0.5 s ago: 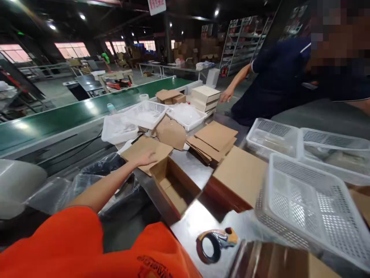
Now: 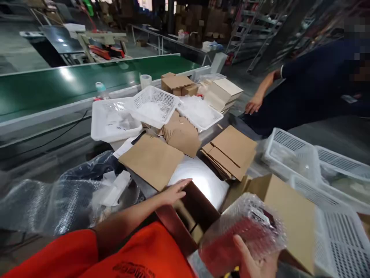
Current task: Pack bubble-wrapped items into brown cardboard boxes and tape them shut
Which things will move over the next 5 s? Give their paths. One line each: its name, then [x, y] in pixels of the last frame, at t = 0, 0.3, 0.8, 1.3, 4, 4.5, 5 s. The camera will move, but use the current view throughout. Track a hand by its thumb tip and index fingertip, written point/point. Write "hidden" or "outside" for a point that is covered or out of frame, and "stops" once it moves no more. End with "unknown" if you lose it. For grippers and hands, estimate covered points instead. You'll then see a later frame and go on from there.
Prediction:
narrow brown cardboard box: [190, 218] [190, 216] [205, 216] [204, 228] outside [203, 229] [202, 223]
red bubble-wrapped item: [243, 236] [231, 219] [190, 213] [191, 223] [199, 236] [199, 236] hidden
left hand: [185, 195]/[192, 180] [183, 198]/[193, 179] [191, 190]/[195, 180] [191, 191]/[194, 181] outside [183, 217]/[179, 201] [183, 194]/[190, 181]
right hand: [241, 229]/[260, 224] [221, 213]/[252, 203] [189, 218]/[191, 197] [200, 229]/[195, 214] unknown

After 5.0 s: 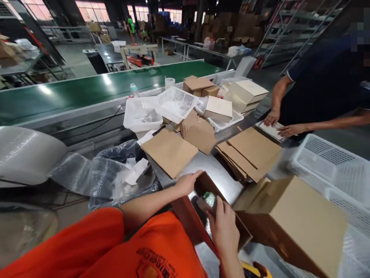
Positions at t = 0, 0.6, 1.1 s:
right hand: [213, 211]/[218, 198] [218, 209]/[212, 204] [205, 217]/[210, 207]

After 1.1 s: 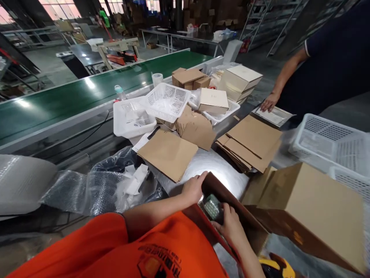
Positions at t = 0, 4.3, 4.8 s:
narrow brown cardboard box: [224, 218] [210, 218] [212, 221]
yellow tape dispenser: [277, 267] [263, 275] [250, 258]
left hand: [198, 185]/[206, 172] [207, 196]/[208, 177] [206, 197]/[209, 178]
right hand: [216, 220]/[220, 208] [244, 261]/[246, 272] unknown

